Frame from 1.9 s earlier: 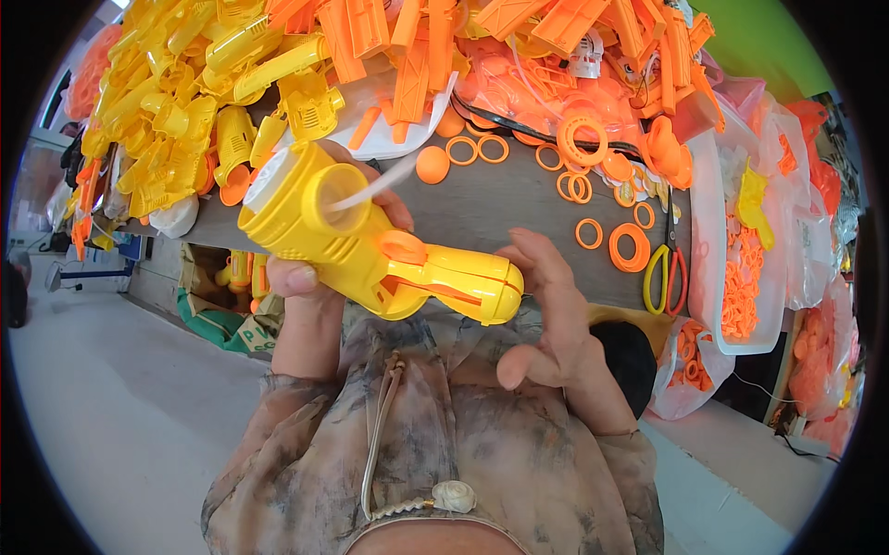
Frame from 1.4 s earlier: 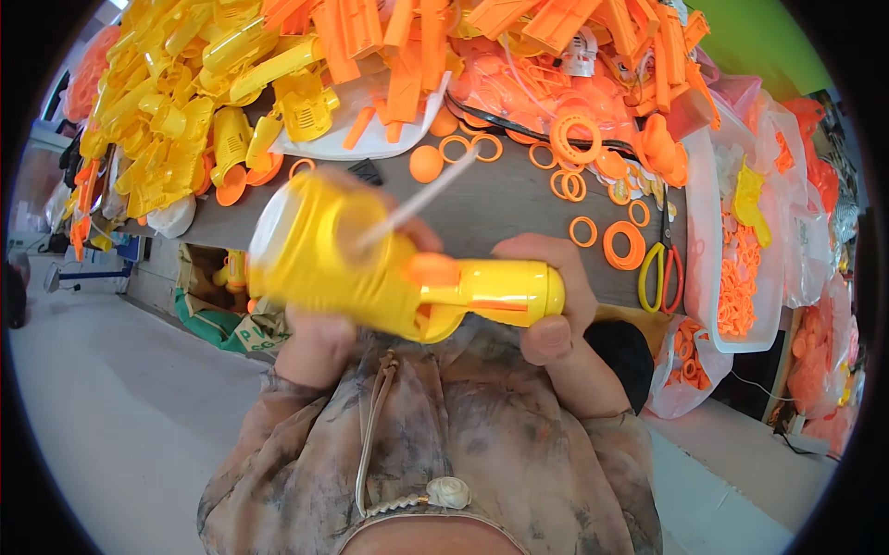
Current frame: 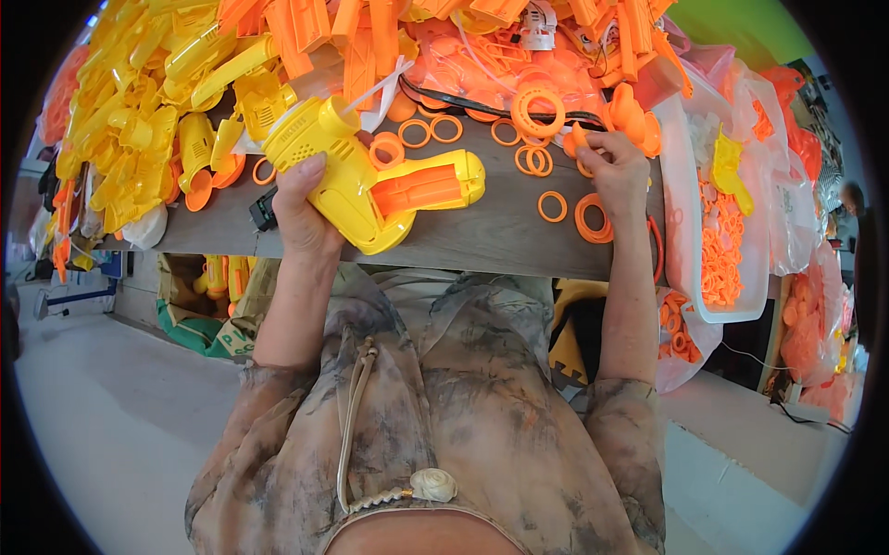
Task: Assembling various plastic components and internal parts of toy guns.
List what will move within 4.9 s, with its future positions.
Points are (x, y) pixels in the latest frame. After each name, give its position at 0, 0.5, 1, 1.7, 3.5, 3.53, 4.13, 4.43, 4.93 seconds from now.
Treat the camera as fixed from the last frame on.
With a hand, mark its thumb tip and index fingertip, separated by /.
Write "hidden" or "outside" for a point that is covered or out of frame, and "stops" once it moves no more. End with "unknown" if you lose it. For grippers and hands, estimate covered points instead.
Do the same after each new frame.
yellow toy bubble gun: (350, 180) (352, 184) (351, 193) (357, 237) (405, 253) (404, 253) (408, 281) (416, 326) (425, 263)
small orange end cap: (579, 142) (514, 183) (488, 198) (495, 266) hidden hidden hidden hidden hidden
small orange collar ring: (553, 207) (553, 207) (553, 207) (553, 207) (466, 230) (465, 230) (465, 273) (467, 334) (475, 246)
left hand: (311, 165)/(332, 116) (314, 164)/(339, 112) (304, 169)/(338, 123) (318, 238)/(361, 162) (432, 279)/(410, 194) (433, 280)/(410, 194) (437, 332)/(409, 230) (432, 384)/(431, 283) (446, 296)/(438, 211)
right hand: (582, 146)/(583, 141) (522, 198)/(509, 180) (504, 200)/(486, 182) (499, 268)/(480, 243) (463, 260)/(457, 161) (460, 261)/(457, 163) (466, 294)/(475, 259) (461, 366)/(472, 335) (540, 140)/(549, 120)

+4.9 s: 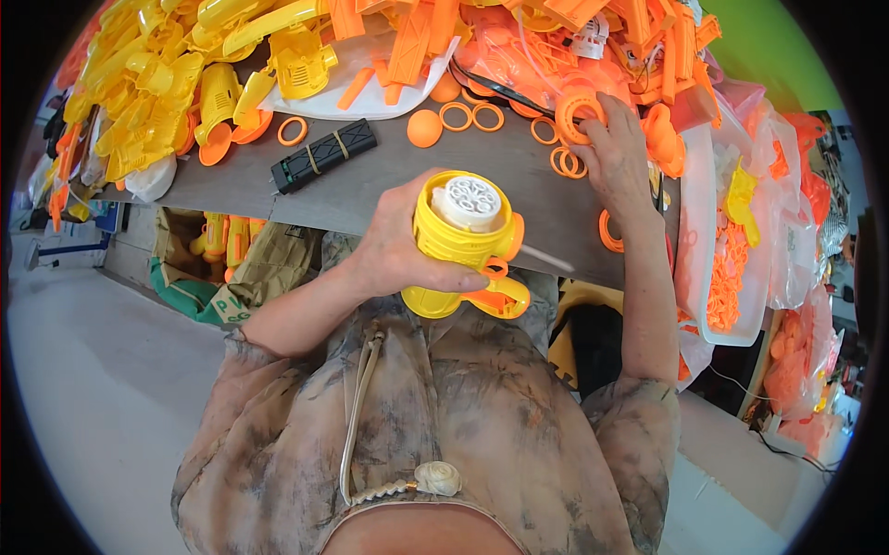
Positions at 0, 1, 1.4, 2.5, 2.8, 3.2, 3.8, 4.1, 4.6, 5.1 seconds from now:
yellow toy bubble gun: (460, 247) (475, 271) (466, 298) (496, 305) (492, 246) (488, 266) (480, 222) (477, 226) (479, 228) (479, 234)
small orange collar ring: (514, 237) hidden hidden hidden (540, 289) (530, 306) (527, 262) (524, 261) (523, 262) (516, 268)
large orange nozzle ring: (579, 118) (504, 213) (487, 253) (535, 263) (592, 237) (580, 251) (566, 206) (562, 207) (556, 210) (549, 213)
orange top strip: (356, 87) (356, 87) (356, 87) (356, 87) (356, 87) (356, 87) hidden hidden hidden (480, 190)
left hand: (480, 284)/(478, 197) (511, 295)/(521, 220) (495, 311)/(493, 211) (524, 330)/(544, 198) (473, 280)/(463, 203) (467, 281)/(451, 217) (361, 86)/(357, 81) (369, 85)/(362, 78) (371, 78)/(365, 65) (474, 204)/(477, 180)
right hand: (576, 144)/(588, 126) (511, 247)/(494, 201) (497, 278)/(481, 222) (520, 277)/(510, 229) (596, 237)/(566, 194) (595, 263)/(564, 220) (578, 204)/(551, 183) (566, 202)/(542, 184) (566, 202)/(540, 185) (561, 211)/(534, 189)

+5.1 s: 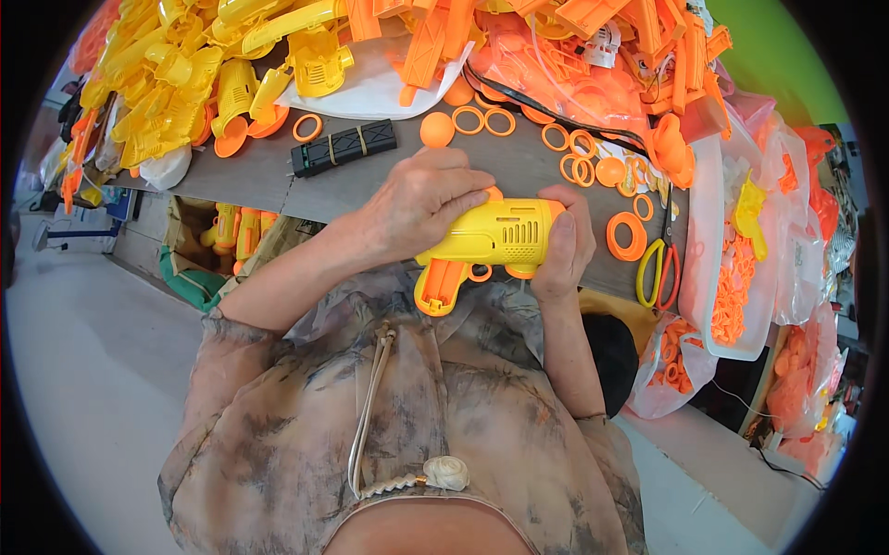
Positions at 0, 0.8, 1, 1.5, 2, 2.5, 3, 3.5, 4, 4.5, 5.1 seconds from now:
yellow toy bubble gun: (486, 237) (503, 225) (493, 230) (480, 225) (491, 227) (500, 220) (478, 255) (450, 342) (460, 320) (511, 195) (514, 188)
small orange collar ring: (521, 272) (538, 265) (528, 270) (521, 266) (534, 267) (543, 263) (520, 305) (529, 276) (537, 251) (542, 230) (545, 225)
large orange nozzle ring: (556, 218) (582, 216) (570, 223) (566, 216) (577, 218) (578, 234) (580, 256) (536, 368) (564, 275) (579, 202) (583, 197)
orange top strip: (489, 193) (501, 182) (485, 191) (474, 183) (487, 187) (500, 178) (477, 212) (438, 327) (459, 311) (512, 155) (510, 147)
large orange dome cap: hidden hidden hidden hidden hidden (254, 123) (405, 244) (373, 325) (383, 310) (453, 181) (453, 173)
left hand: (482, 206)/(486, 183) (483, 253)/(487, 174) (469, 260)/(466, 186) (467, 260)/(440, 183) (254, 145)/(246, 126) (221, 131)/(237, 127) (388, 203)/(425, 191) (407, 238)/(466, 267) (424, 191)/(488, 231) (485, 205)/(485, 146) (495, 204)/(481, 136)
right hand: (568, 216)/(543, 195) (592, 214)/(569, 193) (569, 215)/(561, 195) (558, 209)/(552, 189) (566, 213)/(562, 190) (589, 208)/(568, 189) (577, 255)/(567, 218) (496, 385)/(520, 323) (546, 356)/(539, 317) (595, 109)/(597, 105) (587, 71)/(591, 68)

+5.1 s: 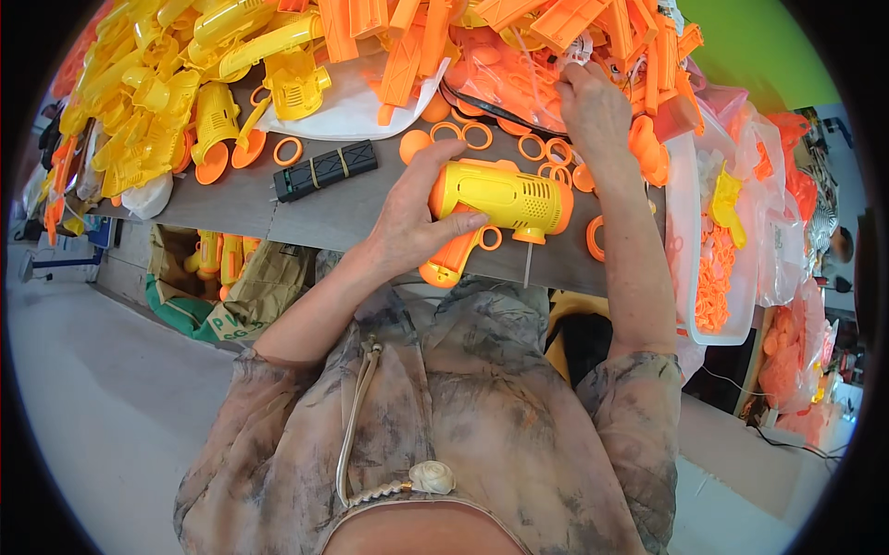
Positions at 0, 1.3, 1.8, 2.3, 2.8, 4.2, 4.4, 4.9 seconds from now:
yellow toy bubble gun: (496, 203) (473, 203) (478, 205) (493, 211) (494, 210) (490, 227) (493, 216) (482, 211)
large orange nozzle ring: (564, 208) hidden hidden (560, 220) (563, 220) hidden (563, 226) hidden
Bubble logo sticker: hidden hidden hidden hidden hidden (528, 194) (552, 185) (494, 203)
left hand: (479, 220)/(462, 154) (462, 183)/(469, 159) (462, 193)/(466, 165) (463, 201)/(455, 159) (469, 206)/(457, 164) (512, 185)/(499, 197) (469, 199)/(471, 176) (445, 227)/(464, 202)
right hand: (562, 83)/(566, 79) (500, 211)/(493, 186) (508, 207)/(508, 179) (601, 185)/(610, 188) (603, 183)/(614, 172) (538, 220)/(552, 199) (566, 209)/(578, 179) (516, 217)/(524, 167)

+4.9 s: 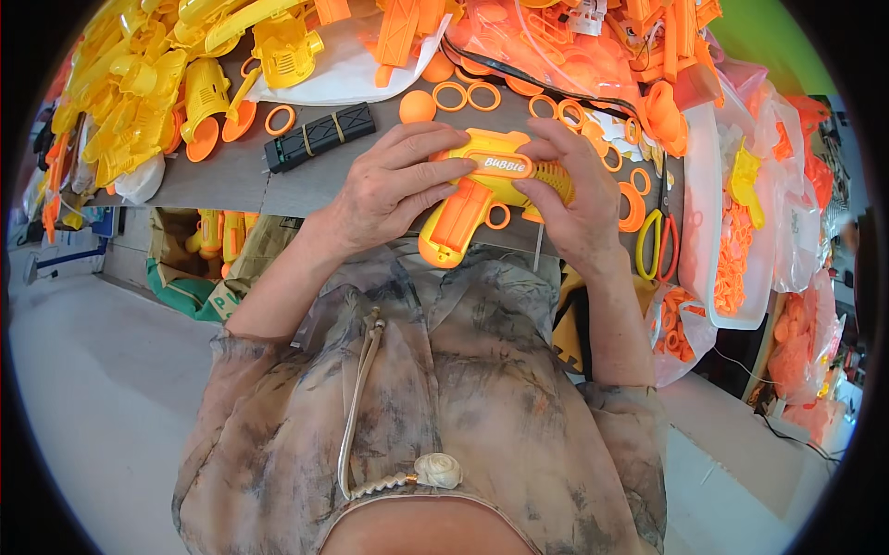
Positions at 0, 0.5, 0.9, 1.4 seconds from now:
yellow toy bubble gun: (489, 173) (485, 177) (484, 176) (523, 175)
orange top strip: (497, 135) (493, 136) (496, 135) (517, 132)
left hand: (449, 192)/(469, 164) (446, 192)/(478, 164) (445, 192)/(478, 165) (470, 184)/(466, 140)
right hand: (527, 180)/(535, 125) (516, 186)/(521, 133) (522, 207)/(525, 162) (577, 199)/(611, 139)

